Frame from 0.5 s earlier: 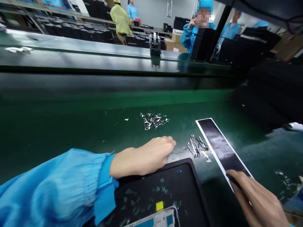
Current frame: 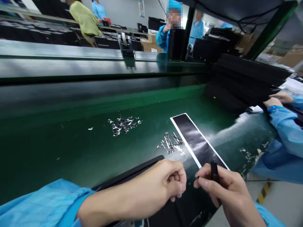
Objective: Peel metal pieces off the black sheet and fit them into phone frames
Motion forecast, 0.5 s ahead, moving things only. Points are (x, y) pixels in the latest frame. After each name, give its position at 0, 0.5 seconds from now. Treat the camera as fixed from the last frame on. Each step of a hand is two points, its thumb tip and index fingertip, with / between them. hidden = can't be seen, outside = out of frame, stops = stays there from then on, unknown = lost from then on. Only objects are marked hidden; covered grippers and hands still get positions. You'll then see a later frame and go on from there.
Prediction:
black tweezers: (215, 177) (233, 188)
thin metal strip piece: (193, 180) (215, 190)
left hand: (188, 188)/(181, 194) (226, 204)/(216, 214)
right hand: (196, 175)/(194, 180) (219, 185)/(214, 194)

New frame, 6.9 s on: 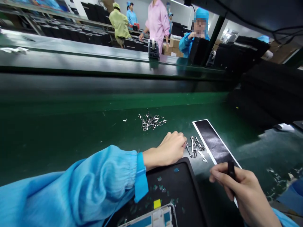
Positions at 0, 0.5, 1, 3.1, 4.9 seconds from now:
black tweezers: (231, 175) (198, 142) (190, 143) (231, 222) hidden
thin metal strip piece: hidden (185, 146) (182, 139) (194, 198) (241, 201)
left hand: (187, 149)/(184, 146) (183, 145)/(182, 149) (186, 137)/(185, 139) (201, 202)/(193, 200) (239, 203)/(241, 218)
right hand: (212, 170)/(210, 177) (188, 146)/(186, 144) (185, 142)/(192, 149) (197, 218)/outside unknown

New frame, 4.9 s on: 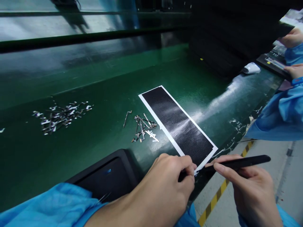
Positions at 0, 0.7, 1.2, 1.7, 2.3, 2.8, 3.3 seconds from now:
black tweezers: hidden (232, 154) (231, 154) (231, 155) (230, 154) (232, 155) (255, 174)
thin metal strip piece: (195, 171) (191, 161) (192, 162) (192, 163) (192, 163) (191, 162) hidden
left hand: (193, 175)/(193, 191) (186, 166)/(196, 162) (187, 167)/(196, 165) (186, 168)/(196, 169) (186, 169)/(196, 169) (190, 166)/(196, 167) (189, 158)/(192, 164)

